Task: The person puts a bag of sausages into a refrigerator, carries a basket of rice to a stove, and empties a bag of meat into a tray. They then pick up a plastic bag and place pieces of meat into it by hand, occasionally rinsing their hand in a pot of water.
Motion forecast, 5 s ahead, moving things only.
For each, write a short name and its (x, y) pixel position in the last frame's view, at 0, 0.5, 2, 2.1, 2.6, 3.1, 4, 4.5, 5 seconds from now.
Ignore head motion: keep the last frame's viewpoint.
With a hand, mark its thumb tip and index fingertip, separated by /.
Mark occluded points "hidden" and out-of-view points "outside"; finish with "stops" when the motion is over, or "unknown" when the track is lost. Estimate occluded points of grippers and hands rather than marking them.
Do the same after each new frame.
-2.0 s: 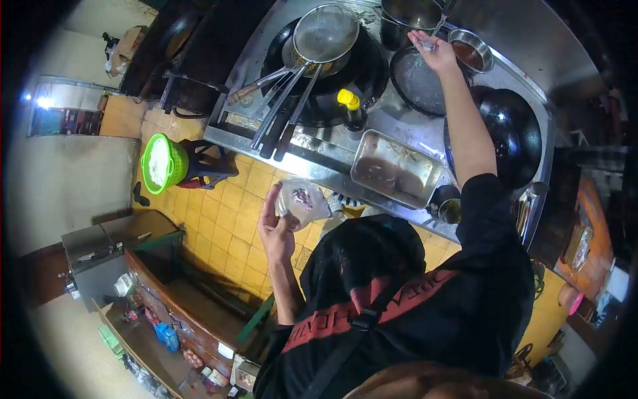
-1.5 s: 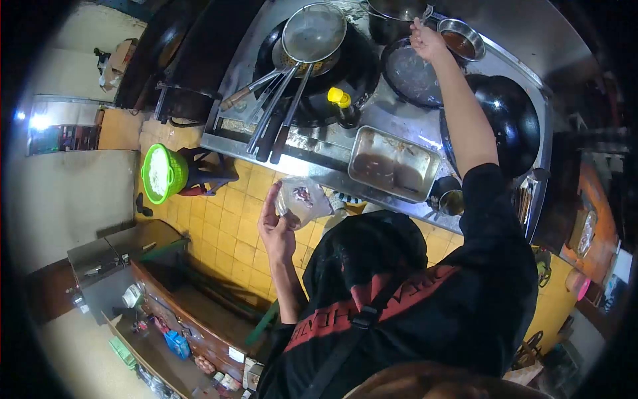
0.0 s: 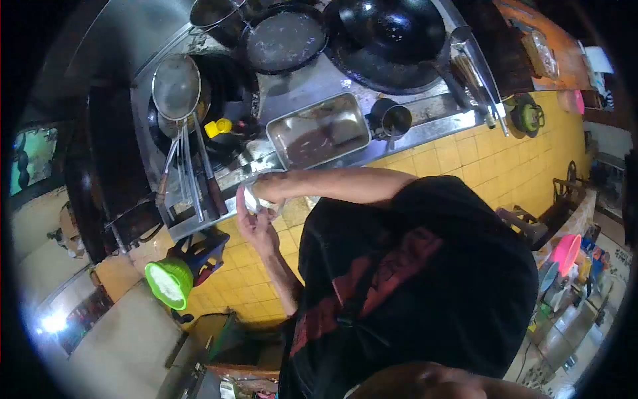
small handful of raw meat: hidden hidden hidden hidden hidden (293, 98) (244, 12) stops
left hand: (265, 208)/(243, 188) (261, 215)/(239, 196) (263, 221)/(239, 200) stops
right hand: (266, 197)/(262, 194) (332, 119)/(334, 102) (292, 159)/(291, 156) (297, 162)/(296, 158) (312, 165)/(308, 160) (286, 82)/(282, 87) (235, 3)/(229, 3) (234, 15)/(230, 17) (235, 6)/(225, 7)

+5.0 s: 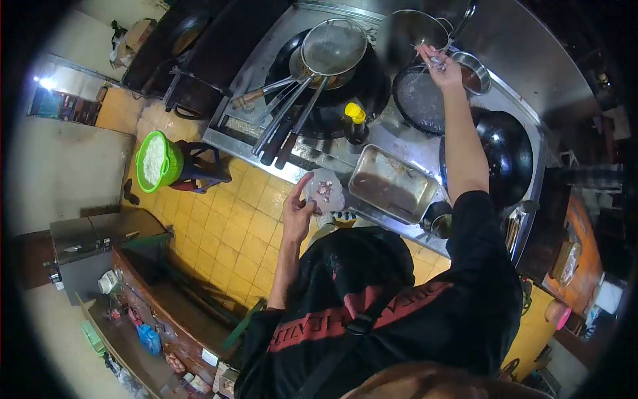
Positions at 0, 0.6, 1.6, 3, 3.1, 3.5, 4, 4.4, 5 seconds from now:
small handful of raw meat: (437, 62) (436, 65) (438, 88) hidden hidden hidden hidden hidden hidden
small handful of raw meat: hidden hidden hidden hidden hidden hidden hidden (369, 186) (401, 133)
right hand: (438, 53)/(431, 45) (435, 52)/(432, 51) (433, 83)/(426, 82) (372, 184)/(371, 173) (367, 181)/(365, 173) (363, 182)/(361, 180) (360, 193)/(360, 192) (373, 181)/(371, 176) (432, 51)/(429, 48)

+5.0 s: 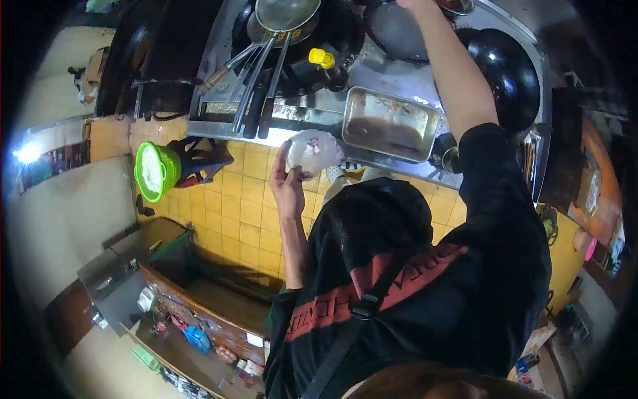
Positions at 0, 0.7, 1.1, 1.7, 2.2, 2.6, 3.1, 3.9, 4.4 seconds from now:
clear plastic bag: (314, 152) (311, 153) (311, 154) (306, 155) (311, 148) (312, 145) (317, 138) stops
small handful of raw meat: (383, 67) (401, 4) outside hidden hidden hidden hidden hidden hidden
right hand: outside outside outside (413, 23)/(415, 20) (328, 129)/(329, 133) (372, 61)/(369, 57) (409, 37)/(411, 32) (404, 54)/(400, 51) (399, 46)/(397, 45)

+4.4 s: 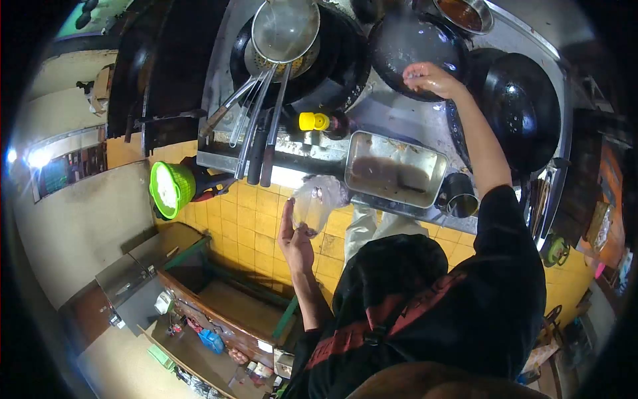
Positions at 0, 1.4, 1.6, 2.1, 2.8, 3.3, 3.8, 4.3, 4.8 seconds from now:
clear plastic bag: (318, 200) (318, 203) (318, 203) (312, 206) (307, 209) (303, 214) (308, 204) (313, 197) (316, 199)
small piece of raw meat: (415, 73) (407, 34) (409, 32) (413, 29) (373, 166) hidden hidden hidden hidden
right hand: (407, 83)/(405, 80) (411, 21)/(401, 16) (407, 21)/(401, 18) (407, 12)/(400, 9) (379, 139)/(362, 154) (302, 196)/(298, 195) (416, 66)/(422, 56) (416, 50)/(419, 47) (417, 46)/(424, 41)

